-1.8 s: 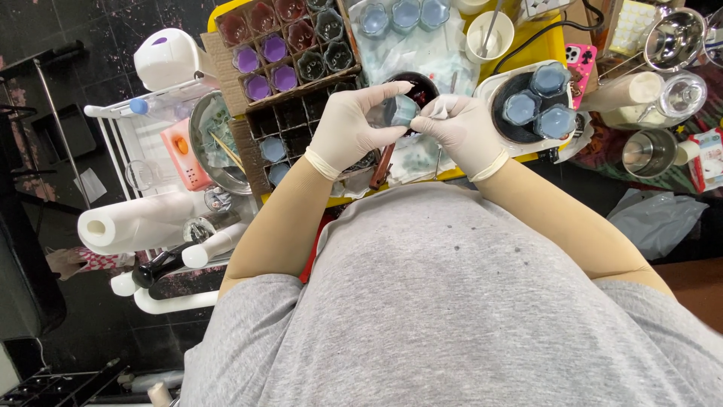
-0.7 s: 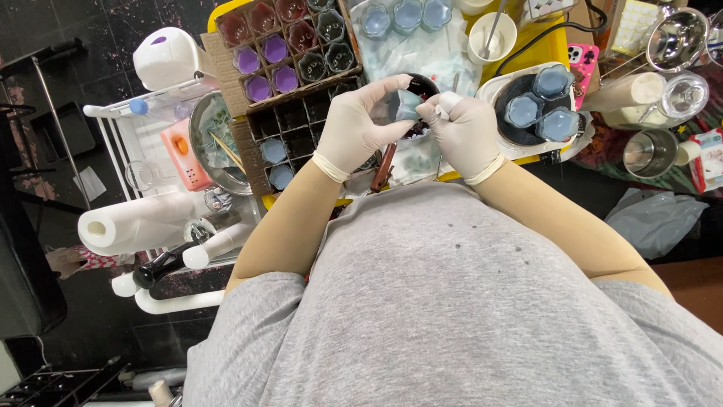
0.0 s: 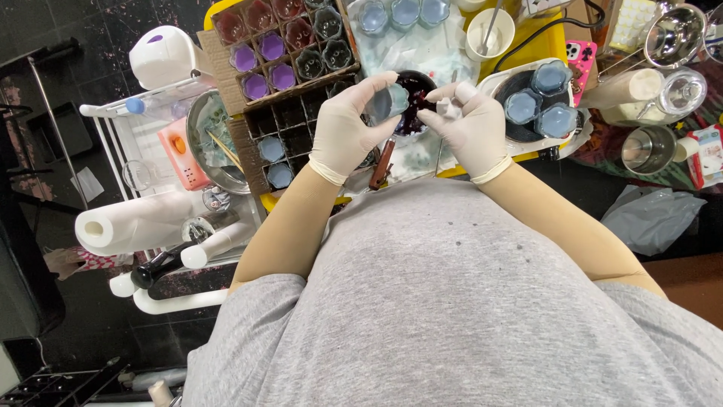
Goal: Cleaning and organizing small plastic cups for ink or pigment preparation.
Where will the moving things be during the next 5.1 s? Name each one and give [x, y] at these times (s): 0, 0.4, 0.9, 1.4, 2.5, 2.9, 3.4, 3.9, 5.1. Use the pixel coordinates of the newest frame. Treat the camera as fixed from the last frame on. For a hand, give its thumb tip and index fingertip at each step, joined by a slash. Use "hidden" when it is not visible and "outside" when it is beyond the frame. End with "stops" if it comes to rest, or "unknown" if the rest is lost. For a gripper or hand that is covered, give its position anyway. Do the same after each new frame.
crumpled white tissue: [450, 109] [448, 113] [439, 126] [417, 140] [431, 133] [447, 129] hidden hidden [422, 127]
left hand: [397, 118]/[395, 77] [399, 121]/[393, 76] [397, 117]/[386, 74] [398, 119]/[389, 81] [390, 108]/[380, 71] [394, 117]/[391, 75] [392, 113]/[387, 73] [392, 113]/[388, 72] [397, 123]/[387, 84]
right hand: [419, 115]/[426, 99] [422, 115]/[423, 107] [424, 123]/[422, 85] [419, 136]/[400, 92] [428, 131]/[424, 88] [439, 109]/[428, 92] [432, 159]/[428, 103] [441, 162]/[431, 114] [414, 100]/[411, 108]

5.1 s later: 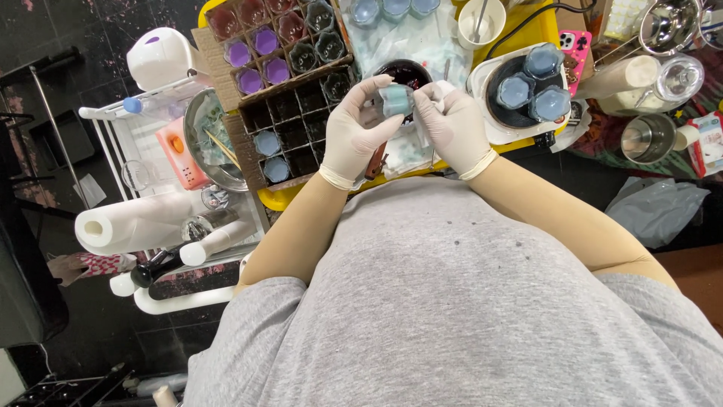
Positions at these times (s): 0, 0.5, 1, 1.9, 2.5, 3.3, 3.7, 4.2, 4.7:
small blue faceted cup: [394, 101] [400, 110] [414, 112] [346, 108] [376, 92] [412, 92] [414, 92] [411, 93] [407, 95]
crumpled white tissue: [426, 122] [440, 109] [433, 119] [336, 150] [329, 139] [319, 123] stops
left hand: [400, 119]/[390, 80] [399, 126]/[396, 86] [414, 134]/[411, 87] [350, 119]/[342, 88] [378, 106]/[370, 72] [413, 111]/[414, 72] [414, 110]/[414, 71] [415, 111]/[413, 70] [413, 120]/[407, 73]
right hand: [416, 95]/[414, 104] [432, 98]/[433, 73] [432, 114]/[434, 103] [429, 112]/[426, 150] [439, 115]/[434, 116] [434, 96]/[426, 83] [432, 98]/[426, 85] [421, 107]/[421, 88] [426, 101]/[419, 82]

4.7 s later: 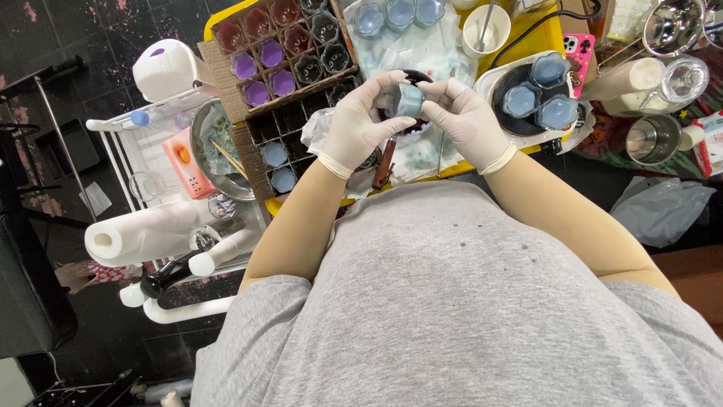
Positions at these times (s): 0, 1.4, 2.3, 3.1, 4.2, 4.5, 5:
left hand: [413, 125]/[407, 79] [413, 126]/[412, 80] [411, 130]/[410, 75] [420, 126]/[415, 72] stops

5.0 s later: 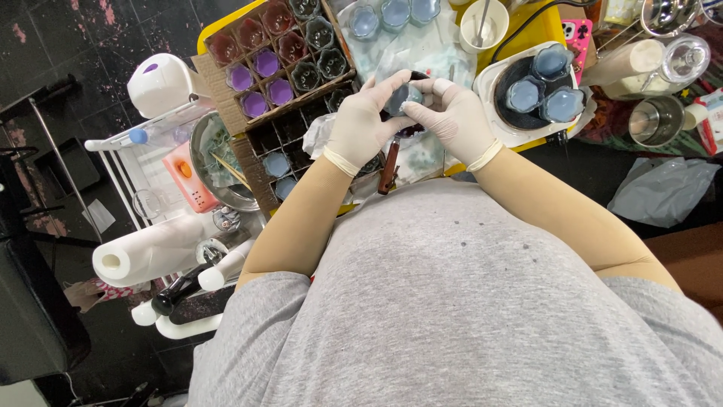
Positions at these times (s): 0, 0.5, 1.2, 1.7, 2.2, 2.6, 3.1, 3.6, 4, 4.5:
small blue faceted cup: [403, 101] [387, 84] [380, 88] [380, 91] [389, 103] [395, 94] [398, 92] [403, 93] [393, 86] [376, 85]
left hand: [416, 121]/[407, 70] [400, 106]/[380, 56] [391, 107]/[374, 57] [389, 109]/[375, 61] [396, 127]/[394, 74] [402, 119]/[402, 72] [405, 116]/[405, 71] [406, 109]/[415, 73] [396, 99]/[399, 61] [386, 100]/[377, 60]
right hand: [409, 108]/[409, 87] [423, 94]/[423, 89] [422, 125]/[405, 98] [432, 162]/[418, 119] [428, 115]/[431, 85] [411, 103]/[406, 75] [412, 103]/[406, 78] [412, 105]/[414, 81] [416, 103]/[422, 73] [427, 110]/[410, 93]

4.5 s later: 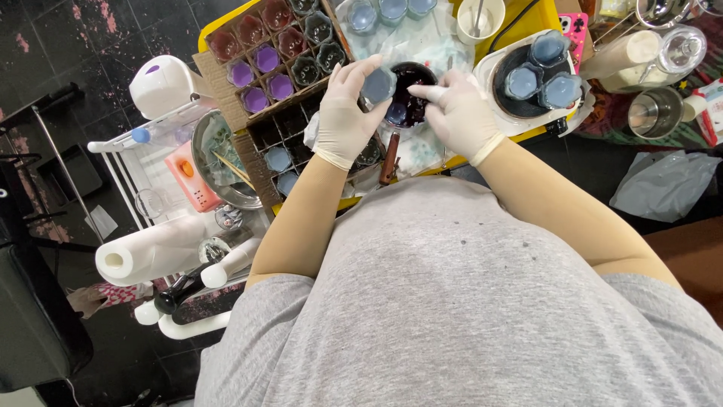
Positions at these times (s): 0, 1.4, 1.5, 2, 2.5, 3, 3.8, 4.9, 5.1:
small blue faceted cup: [378, 85] [408, 113] [410, 112] [424, 111] [413, 105] [311, 163] [378, 144] [407, 147] [369, 106]
crumpled white tissue: [312, 131] [312, 131] [312, 131] [312, 131] [312, 131] [334, 139] [373, 143] [418, 134] [404, 123]
left hand: [389, 100]/[380, 60] [404, 136]/[409, 85] [400, 128]/[409, 86] [409, 111]/[431, 103] [414, 123]/[410, 95] [324, 179]/[299, 151] [387, 161]/[376, 116] [412, 165]/[408, 123] [387, 122]/[366, 89]
right hand: [430, 109]/[413, 92] [444, 130]/[434, 85] [437, 140]/[428, 95] [436, 129]/[432, 93] [433, 105]/[426, 104] [351, 158]/[350, 117] [391, 147]/[369, 109] [416, 106]/[401, 138] [418, 107]/[426, 132]

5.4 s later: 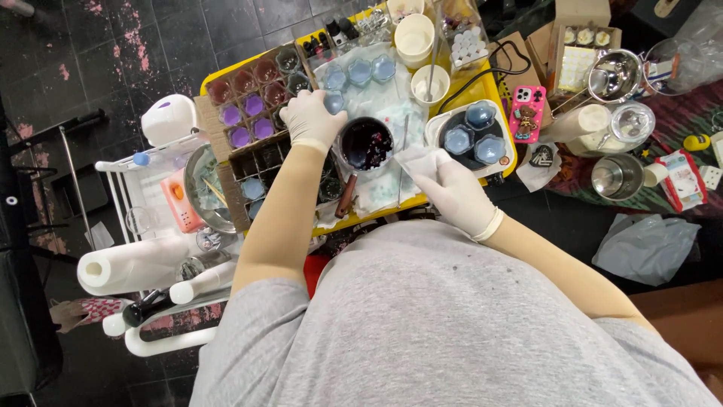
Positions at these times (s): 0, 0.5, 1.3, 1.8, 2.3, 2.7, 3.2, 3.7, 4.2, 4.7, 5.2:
small blue faceted cup: [333, 103] [336, 93] [353, 104] [353, 104] [353, 104] [353, 104] hidden hidden hidden hidden hidden
crumpled white tissue: [418, 165] [403, 166] [281, 99] [315, 82] stops
thin metal spatula: [402, 159] [402, 159] [402, 159] [402, 159] [435, 183] [642, 154] [635, 138] [639, 134] [634, 135] [621, 135] [534, 156]
small blue faceted cup: [480, 115] [480, 115] [480, 115] [480, 115] [480, 115] [480, 115] [480, 115] [499, 115] [501, 115] [481, 101] [418, 138]
left hand: [344, 113]/[326, 96] [349, 94]/[327, 87] [272, 99]/[269, 94] [301, 98]/[304, 88] [317, 134]/[307, 115] [425, 133]/[439, 117] [492, 89]/[533, 109] [479, 108]/[511, 122] [474, 118]/[509, 112] [454, 118]/[483, 91] [408, 162]/[414, 126]
right hand: [415, 174]/[410, 160] [414, 167]/[410, 161] [429, 207]/[421, 202] [424, 200]/[416, 194] [456, 197]/[445, 197] [676, 153]/[685, 165] [601, 151]/[622, 148] [597, 150]/[615, 145] [591, 152]/[608, 148] [598, 150]/[616, 145] [553, 154]/[568, 153]

